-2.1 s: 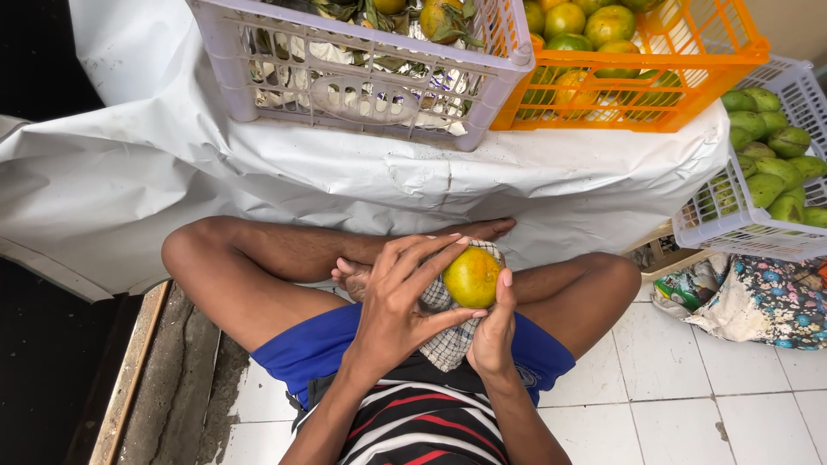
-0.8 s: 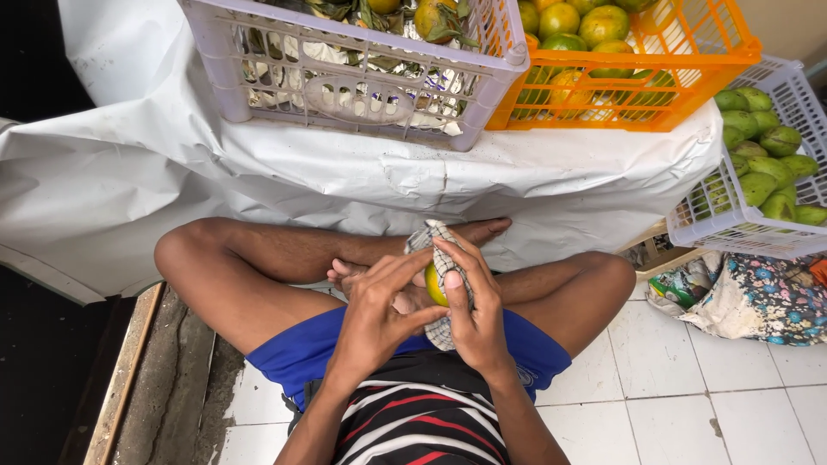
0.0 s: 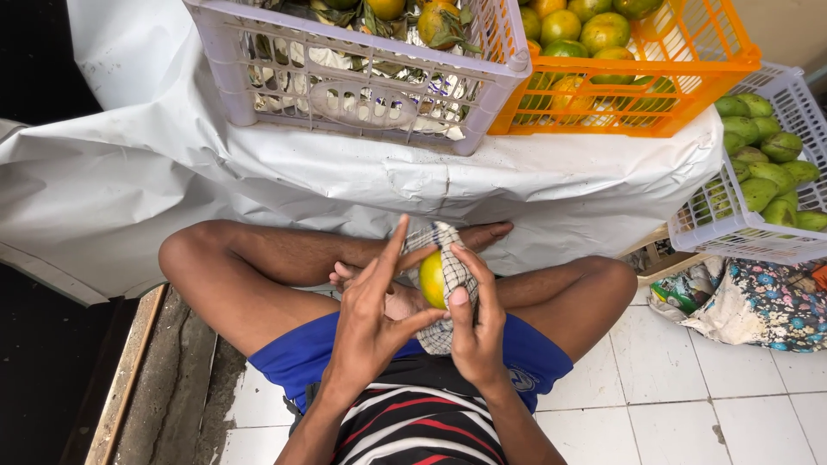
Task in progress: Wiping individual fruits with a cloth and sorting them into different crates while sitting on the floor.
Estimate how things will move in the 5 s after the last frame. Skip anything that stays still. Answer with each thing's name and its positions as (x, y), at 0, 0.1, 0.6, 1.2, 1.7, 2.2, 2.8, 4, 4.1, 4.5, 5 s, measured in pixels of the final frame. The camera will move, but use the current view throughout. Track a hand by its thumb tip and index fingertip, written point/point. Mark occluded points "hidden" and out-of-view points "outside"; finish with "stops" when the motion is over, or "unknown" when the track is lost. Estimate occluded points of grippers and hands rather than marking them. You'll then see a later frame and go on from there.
yellow-green citrus fruit: (437, 279) (430, 267) (436, 278) (434, 268) (444, 290) (455, 305) (449, 308) (443, 297) (442, 291) (433, 275) (425, 267)
checkered cloth: (451, 274) (449, 266) (450, 308) (445, 316) (459, 287) (456, 285) (453, 283) (454, 276) (450, 278) (450, 266) (453, 260)
left hand: (447, 324)/(402, 219) (441, 313)/(390, 211) (444, 327)/(397, 218) (441, 319)/(401, 218) (453, 335)/(444, 262) (461, 344)/(440, 241) (453, 353)/(437, 240) (451, 336)/(426, 230) (446, 336)/(416, 225) (449, 317)/(423, 231) (437, 305)/(407, 219)
right hand: (457, 293)/(457, 251) (446, 297)/(453, 256) (472, 291)/(466, 249) (469, 295)/(464, 243) (482, 297)/(469, 247) (475, 302)/(452, 263) (464, 302)/(442, 269) (455, 295)/(441, 261) (460, 292)/(448, 251) (436, 297)/(433, 257) (440, 295)/(440, 254)

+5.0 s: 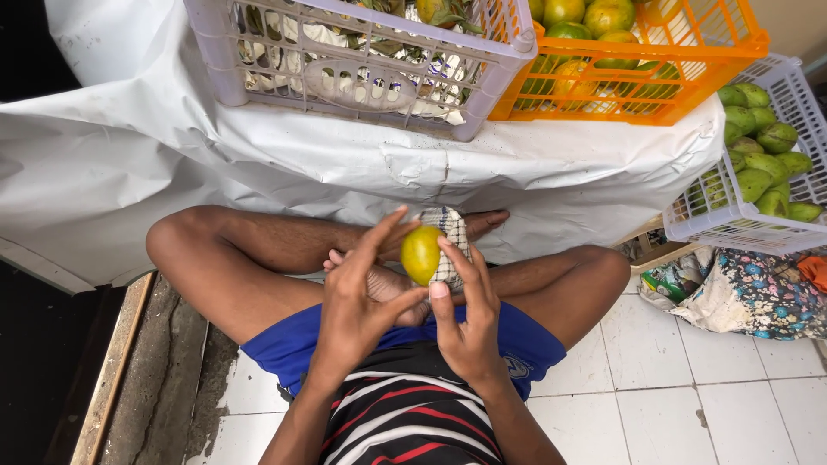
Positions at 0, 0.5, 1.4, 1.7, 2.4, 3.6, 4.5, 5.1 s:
yellow-green citrus fruit: (423, 256) (425, 251) (444, 308) (419, 262) (423, 284) (436, 305) (397, 241) (424, 261)
checkered cloth: (451, 248) (450, 272) (455, 300) (443, 270) (443, 268) (448, 274) (429, 260) (453, 269)
left hand: (434, 295)/(404, 206) (438, 299)/(389, 202) (441, 347)/(447, 281) (428, 312)/(418, 233) (437, 330)/(436, 251) (440, 344)/(441, 282) (419, 282)/(387, 210) (437, 299)/(417, 231)
right hand: (438, 284)/(438, 242) (454, 289)/(465, 235) (460, 301)/(441, 252) (437, 305)/(449, 253) (431, 309)/(433, 261) (447, 309)/(437, 258) (425, 302)/(432, 254) (464, 284)/(455, 237)

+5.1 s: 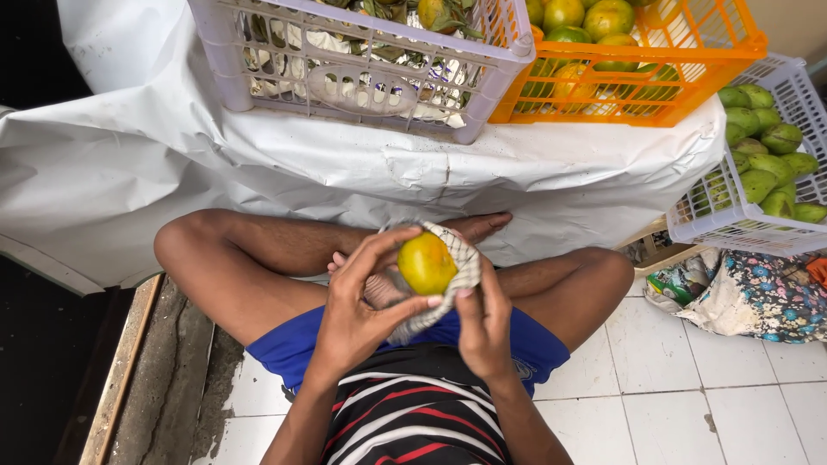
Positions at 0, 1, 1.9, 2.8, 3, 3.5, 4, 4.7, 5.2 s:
yellow-green citrus fruit: (426, 264) (447, 294) (434, 274) (441, 271) (425, 273) (435, 264) (445, 262) (429, 265) (441, 273)
checkered cloth: (455, 271) (464, 293) (456, 262) (460, 301) (447, 262) (456, 266) (465, 276) (449, 269) (459, 294)
left hand: (439, 301)/(419, 233) (451, 338)/(441, 267) (447, 318)/(429, 243) (450, 315)/(428, 237) (435, 315)/(427, 243) (444, 306)/(428, 232) (448, 305)/(431, 232) (440, 305)/(421, 232) (446, 314)/(429, 243)
right hand: (466, 286)/(457, 240) (471, 302)/(454, 243) (452, 305)/(461, 261) (481, 292)/(472, 254) (438, 304)/(447, 258) (448, 302)/(464, 255) (467, 303)/(470, 258) (440, 300)/(457, 256) (475, 294)/(465, 259)

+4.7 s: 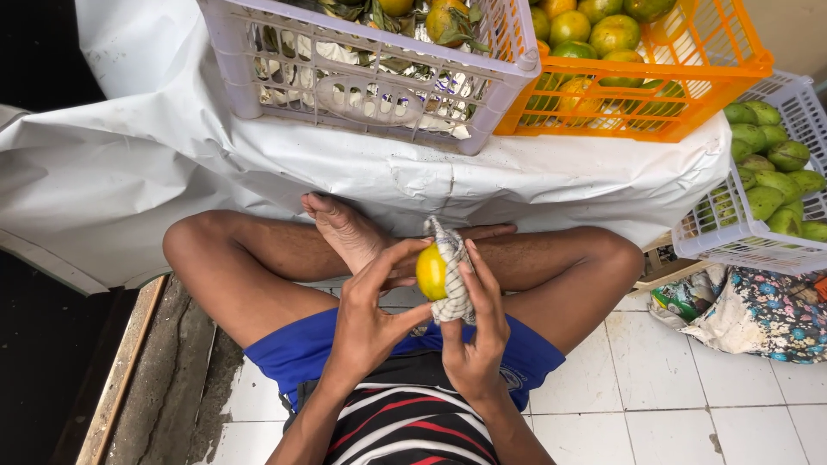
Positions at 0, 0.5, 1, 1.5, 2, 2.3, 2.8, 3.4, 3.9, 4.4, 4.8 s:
yellow-green citrus fruit: (433, 273) (444, 280) (446, 284) (453, 296) (439, 306) (425, 267) (426, 263) (427, 264) (433, 268) (446, 292) (462, 322)
checkered cloth: (452, 276) (462, 302) (463, 310) (471, 311) (454, 309) (444, 270) (446, 271) (452, 279) (448, 294) (463, 308) (475, 323)
left hand: (443, 313)/(425, 239) (449, 321)/(434, 250) (450, 327)/(437, 251) (454, 338)/(449, 268) (442, 343)/(448, 286) (433, 307)/(423, 237) (434, 307)/(422, 239) (434, 305)/(413, 235) (441, 309)/(420, 237) (448, 337)/(441, 260) (458, 363)/(464, 297)
right hand: (443, 307)/(461, 264) (479, 302)/(468, 267) (485, 298)/(462, 267) (478, 298)/(454, 246) (452, 308)/(449, 258) (435, 306)/(452, 261) (442, 303)/(453, 264) (447, 302)/(459, 261) (465, 293)/(451, 260) (484, 299)/(462, 274) (486, 309)/(463, 258)

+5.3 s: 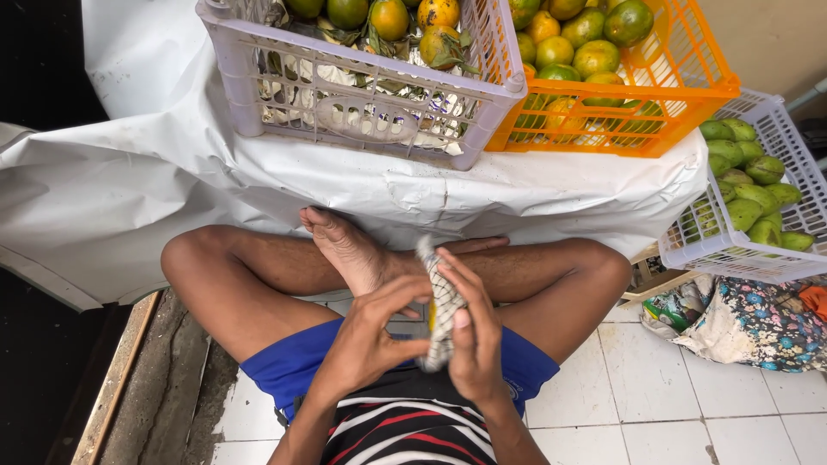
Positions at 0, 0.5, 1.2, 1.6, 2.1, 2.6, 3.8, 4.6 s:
yellow-green citrus fruit: (433, 315) (440, 320) (451, 326) (422, 282) (420, 289) (433, 303) (428, 316) (417, 284)
checkered cloth: (445, 305) (438, 289) (467, 321) (446, 277) (443, 299) (457, 328) (447, 347) (447, 282)
left hand: (439, 351)/(442, 288) (436, 337)/(433, 273) (447, 364)/(450, 294) (431, 325)/(423, 252) (428, 331)/(416, 258) (440, 348)/(432, 267) (429, 357)/(429, 284) (424, 328)/(409, 253)
right hand: (459, 310)/(437, 268) (430, 315)/(440, 278) (482, 296)/(481, 283) (433, 326)/(439, 302) (445, 322)/(456, 290) (472, 320)/(459, 277) (467, 310)/(442, 278) (447, 336)/(454, 305)

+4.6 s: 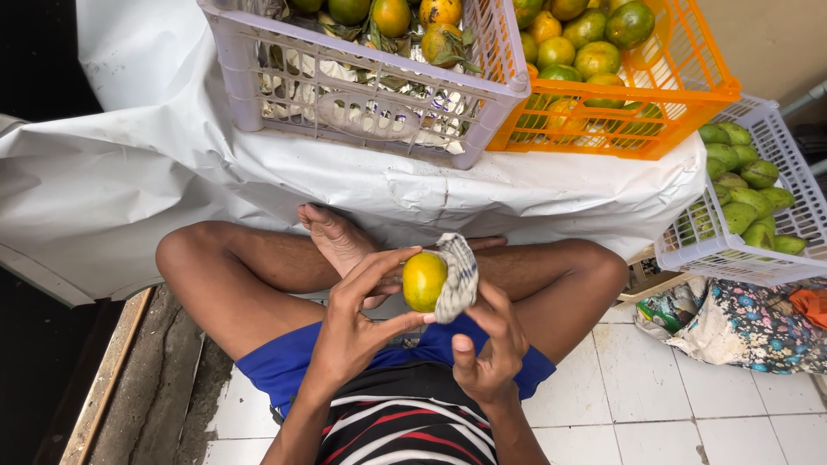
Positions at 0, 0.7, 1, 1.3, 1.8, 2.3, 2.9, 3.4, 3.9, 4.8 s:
yellow-green citrus fruit: (425, 282) (436, 287) (432, 285) (442, 305) (432, 280) (422, 267) (425, 271) (457, 318) (435, 295) (448, 304)
checkered cloth: (455, 280) (450, 304) (468, 281) (463, 295) (452, 295) (438, 290) (454, 289) (487, 321) (462, 311) (460, 321)
left hand: (431, 325)/(418, 250) (440, 331)/(435, 260) (439, 328)/(425, 253) (452, 344)/(449, 276) (436, 323)/(431, 253) (427, 312)/(410, 240) (432, 319)/(413, 240) (454, 361)/(455, 283) (438, 344)/(434, 262) (449, 344)/(442, 270)
right hand: (454, 334)/(462, 304) (454, 342)/(458, 287) (475, 315)/(461, 277) (479, 316)/(469, 264) (458, 322)/(460, 268) (450, 333)/(450, 273) (452, 317)/(452, 271) (503, 309)/(511, 310) (454, 331)/(476, 302) (467, 321)/(472, 257)

